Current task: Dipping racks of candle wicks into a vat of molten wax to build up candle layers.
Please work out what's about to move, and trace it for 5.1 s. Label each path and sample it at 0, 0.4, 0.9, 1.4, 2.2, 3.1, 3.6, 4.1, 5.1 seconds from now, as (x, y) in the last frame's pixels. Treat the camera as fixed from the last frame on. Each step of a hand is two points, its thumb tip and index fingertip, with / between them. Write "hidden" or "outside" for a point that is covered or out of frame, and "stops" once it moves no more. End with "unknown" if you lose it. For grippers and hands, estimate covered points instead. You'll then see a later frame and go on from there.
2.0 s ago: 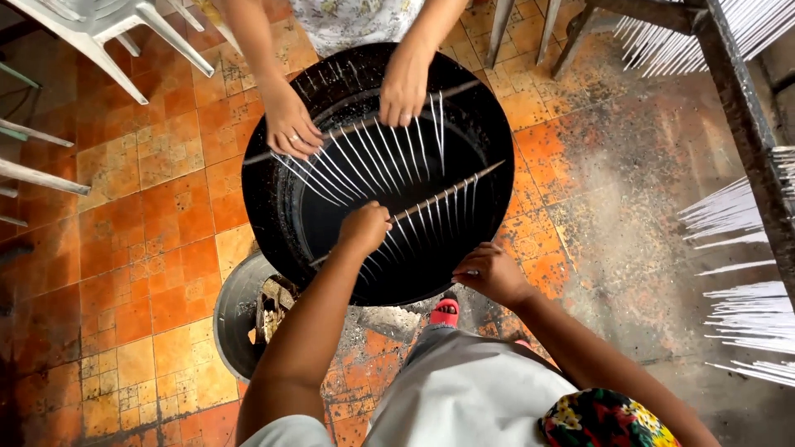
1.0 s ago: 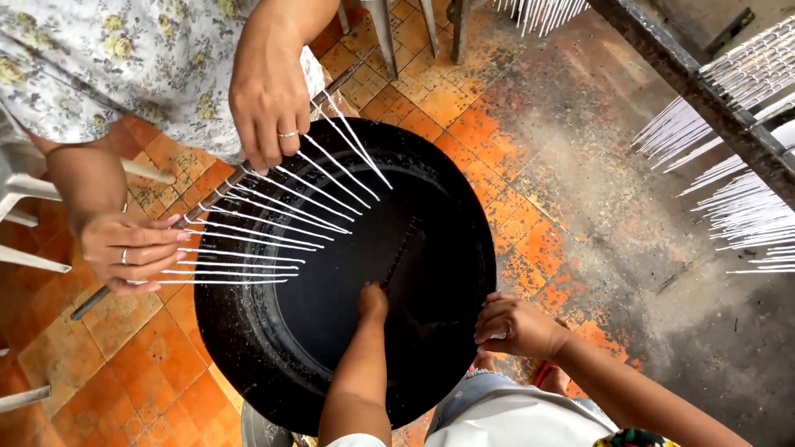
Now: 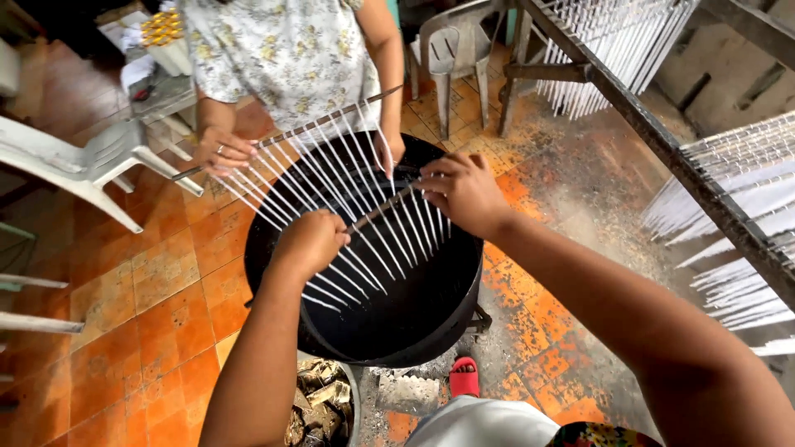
wooden rod with straight wax-coated wicks: (373, 223) (343, 209) (317, 206) (448, 156) outside outside outside outside outside
left hand: (345, 241)/(344, 239) (319, 223)/(319, 226) (227, 207)/(226, 191) (267, 199)/(275, 170) outside outside outside outside outside
right hand: (424, 199)/(420, 189) (390, 170)/(384, 162) (401, 148)/(407, 139) (620, 92)/(610, 78) outside unknown

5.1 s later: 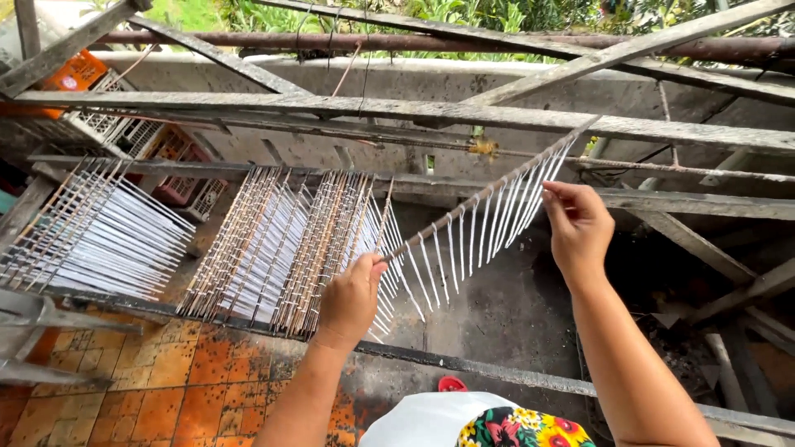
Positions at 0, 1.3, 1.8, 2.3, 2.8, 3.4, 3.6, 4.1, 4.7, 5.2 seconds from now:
wooden rod with straight wax-coated wicks: (478, 209) (421, 259) (404, 254) (405, 255) (397, 259) (394, 260) (394, 258) (402, 250) stops
wooden rod with thin crooked wicks: (288, 255) (288, 255) (288, 255) (288, 255) (288, 255) (288, 255) (288, 255) (288, 255) (288, 255) (288, 237)
left hand: (387, 267)/(380, 266) (386, 351)/(383, 341) (391, 349)/(388, 347) (395, 351)/(389, 349) (387, 354)/(382, 351) (382, 350)/(375, 346) (381, 347)/(374, 342) (320, 357)/(322, 355) (268, 302)/(270, 302) (278, 301)/(280, 298)
right hand: (546, 191)/(547, 185) (444, 184)/(445, 187) (417, 186)/(421, 183) (413, 191)/(417, 184) (409, 194)/(414, 187) (405, 195)/(409, 188) (404, 194)/(409, 187) (455, 222)/(458, 223) (494, 280)/(495, 277) (470, 315)/(470, 311)

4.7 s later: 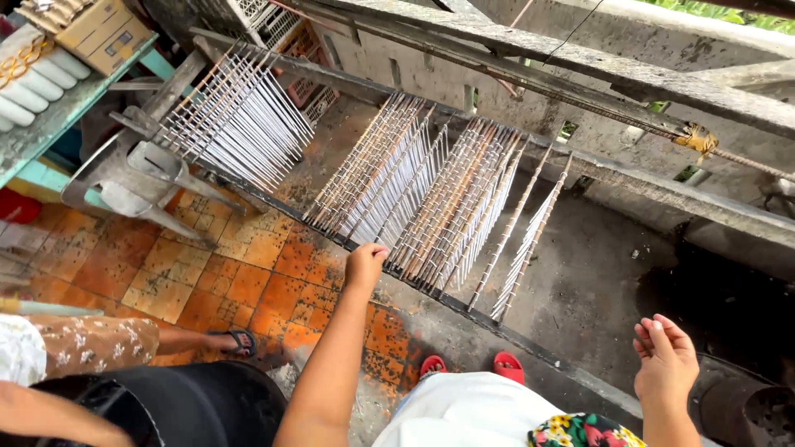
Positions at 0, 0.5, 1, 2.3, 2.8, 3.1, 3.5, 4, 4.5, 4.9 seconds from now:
wooden rod with thin crooked wicks: (407, 189) (409, 186) (417, 180) outside outside outside outside outside outside outside
left hand: (384, 252)/(385, 251) (391, 251)/(393, 248) (381, 239)/(383, 233) outside outside outside outside outside outside outside/(235, 435)
right hand: (656, 322)/(658, 318) (615, 353)/(615, 347) (573, 383)/(566, 378) outside outside outside outside outside outside outside

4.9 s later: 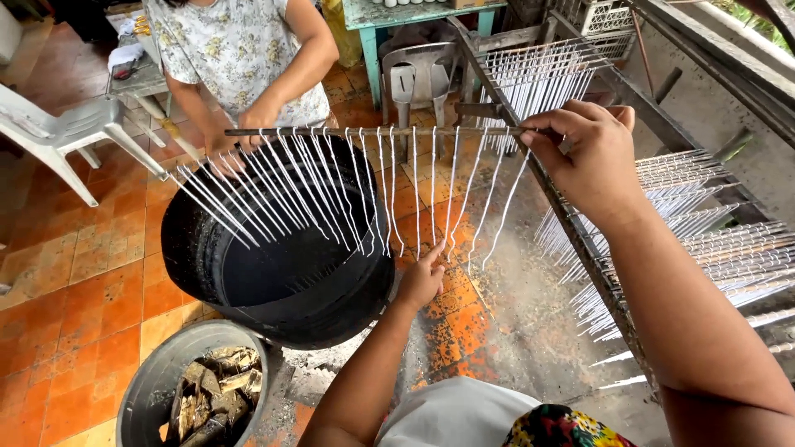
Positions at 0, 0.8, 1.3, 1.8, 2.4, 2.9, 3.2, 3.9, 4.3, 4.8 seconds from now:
wooden rod with thin crooked wicks: (391, 143) (389, 158) (381, 166) (392, 186) (384, 203) (390, 208) (376, 210) (349, 224) (310, 194) (224, 123)
left hand: (441, 270)/(445, 243) (444, 275)/(449, 270) (427, 305)/(431, 309) (401, 220)/(398, 169) (284, 200)/(283, 193) (369, 211)/(368, 206) (348, 211)/(345, 191) (329, 216)/(327, 214) (285, 207)/(286, 207) (180, 137)/(169, 144)
right hand: (524, 133)/(528, 129) (523, 150)/(526, 147) (521, 155)/(524, 151) (516, 171)/(517, 166) (518, 169)/(519, 166) (509, 174)/(508, 171) (498, 174)/(496, 171) (475, 178)/(472, 172) (425, 145)/(422, 141) (350, 121)/(354, 81)

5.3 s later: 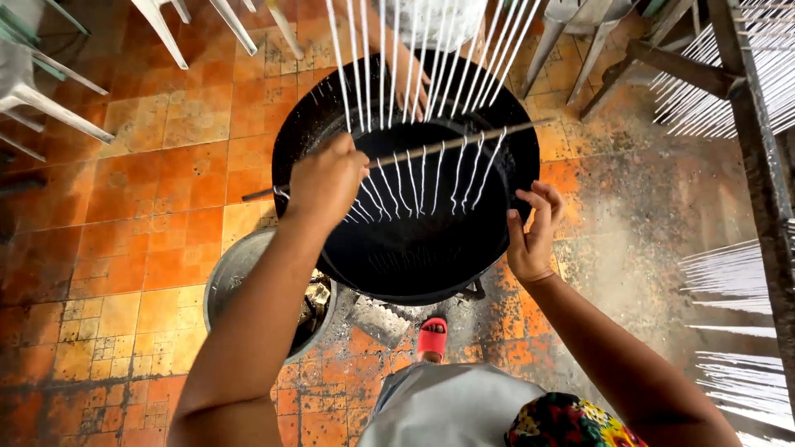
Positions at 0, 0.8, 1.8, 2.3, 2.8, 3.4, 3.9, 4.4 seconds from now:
wooden rod with thin crooked wicks: (404, 161) (402, 163) (401, 168) (400, 171) (386, 116) (362, 96) (399, 185) (402, 190)
left hand: (365, 175)/(364, 171) (381, 169)/(380, 168) (384, 168)/(385, 171) (387, 175)/(387, 176) (363, 121)/(362, 121) (349, 106)/(347, 101) (383, 190)/(381, 189) (389, 196)/(387, 196)
right hand: (514, 208)/(520, 195) (489, 218)/(483, 215) (491, 222)/(482, 215) (489, 220)/(479, 212) (489, 218)/(481, 213) (498, 224)/(501, 214) (500, 223)/(500, 210) (499, 218)/(496, 209)

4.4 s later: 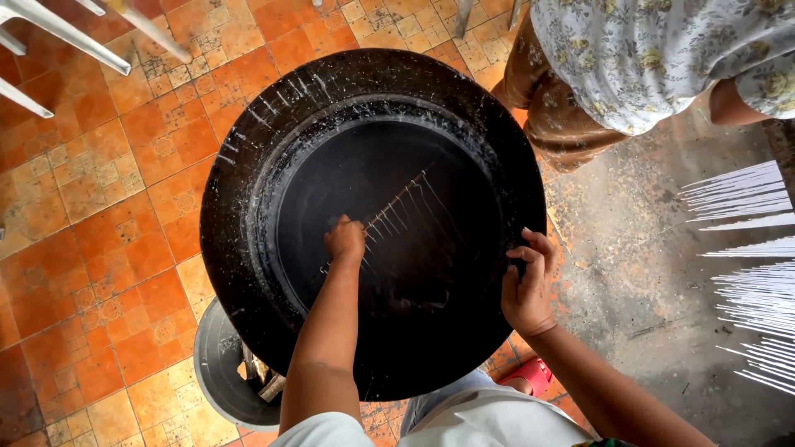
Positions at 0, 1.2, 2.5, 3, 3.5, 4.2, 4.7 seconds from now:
right hand: (516, 264)/(512, 259) (515, 266)/(510, 259) (469, 270)/(468, 256) (472, 270)/(470, 255) stops

